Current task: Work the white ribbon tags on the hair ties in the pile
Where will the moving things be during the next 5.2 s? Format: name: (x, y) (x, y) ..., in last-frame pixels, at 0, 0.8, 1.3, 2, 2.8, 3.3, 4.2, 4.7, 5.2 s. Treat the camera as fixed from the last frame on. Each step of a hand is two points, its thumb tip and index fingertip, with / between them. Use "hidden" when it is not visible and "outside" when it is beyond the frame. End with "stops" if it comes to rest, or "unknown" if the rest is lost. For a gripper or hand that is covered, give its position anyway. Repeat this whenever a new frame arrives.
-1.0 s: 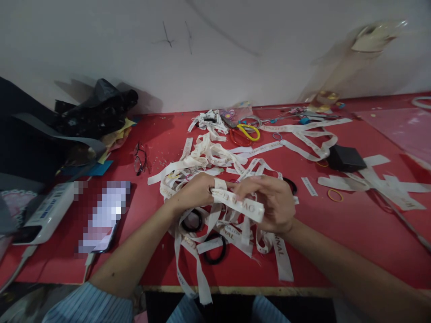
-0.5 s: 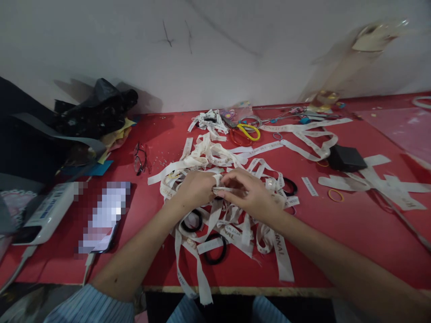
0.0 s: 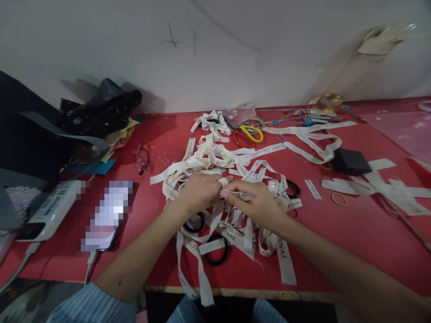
white printed ribbon on a thin pink hair tie: (224, 186) (222, 186) (226, 186) (207, 171) (208, 170) (210, 171) (214, 176) (217, 181) (219, 181)
left hand: (220, 189)/(217, 189) (220, 189)/(219, 187) (239, 196)/(234, 196) (219, 160)/(213, 171) (219, 161)/(215, 170) (222, 166)/(220, 173) (231, 177)/(228, 183) (235, 185)/(231, 190) (237, 184)/(235, 189)
right hand: (224, 193)/(225, 199) (227, 190)/(233, 198) (238, 175)/(240, 174) (236, 174)/(236, 173) (240, 177)/(235, 171) (239, 171)/(241, 167) (234, 176)/(236, 176) (232, 179)/(234, 178) (236, 175)/(239, 172)

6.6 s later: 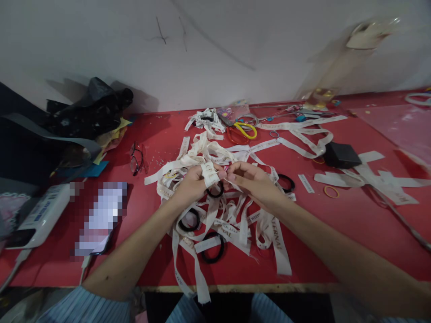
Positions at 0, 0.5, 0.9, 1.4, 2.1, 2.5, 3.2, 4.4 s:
left hand: (228, 175)/(224, 178) (227, 168)/(225, 173) (226, 168)/(225, 175) (217, 157)/(229, 168) (220, 158)/(226, 174) (222, 159)/(222, 177) (233, 176)/(218, 183) (219, 156)/(231, 168)
right hand: (227, 176)/(230, 177) (223, 184)/(219, 183) (223, 182)/(216, 172) (224, 182)/(218, 171) (225, 183)/(218, 173) (225, 184)/(216, 172) (225, 188)/(220, 159) (221, 185)/(219, 188)

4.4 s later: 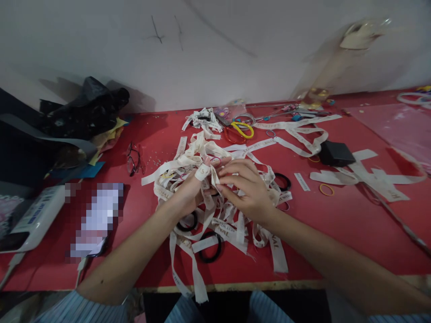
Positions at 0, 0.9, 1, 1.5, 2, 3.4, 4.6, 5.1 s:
left hand: (215, 156)/(228, 167) (221, 163)/(232, 175) (222, 163)/(234, 178) (222, 162)/(238, 187) (222, 163)/(231, 188) (218, 161)/(223, 190) (222, 163)/(223, 189) (223, 165)/(223, 188)

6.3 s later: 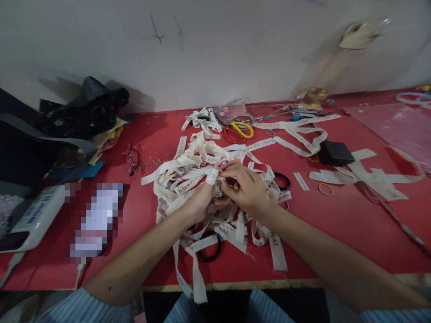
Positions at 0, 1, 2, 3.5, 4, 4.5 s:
left hand: (219, 163)/(226, 188) (226, 164)/(224, 188) (226, 163)/(225, 191) (219, 164)/(226, 178) unknown

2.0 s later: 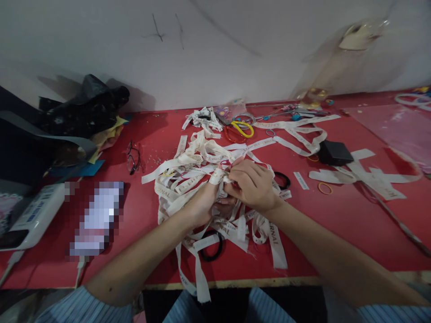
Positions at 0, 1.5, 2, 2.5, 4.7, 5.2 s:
white printed ribbon on a thin pink hair tie: (218, 177) (215, 174) (213, 173) (213, 172) (201, 169) (202, 164)
left hand: (227, 162)/(226, 189) (220, 163)/(227, 177) unknown
right hand: (227, 176)/(227, 181) (222, 175)/(224, 178) (220, 176)/(218, 176) (224, 174)/(225, 178) (223, 188)/(226, 203) (217, 205)/(224, 222)

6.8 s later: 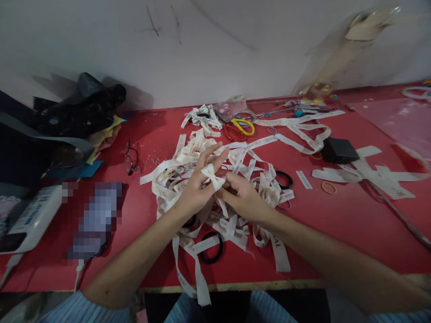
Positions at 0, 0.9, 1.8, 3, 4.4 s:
white printed ribbon on a thin pink hair tie: (213, 177) (215, 175) (219, 176) (218, 177) (217, 168)
left hand: (228, 177)/(235, 151) (222, 171)/(230, 155) (226, 174)/(233, 158) (223, 184)/(229, 157) (223, 171)/(218, 164)
right hand: (212, 189)/(219, 191) (227, 176)/(223, 177) (230, 178)/(230, 183) (224, 180)/(225, 183) (231, 166)/(229, 168)

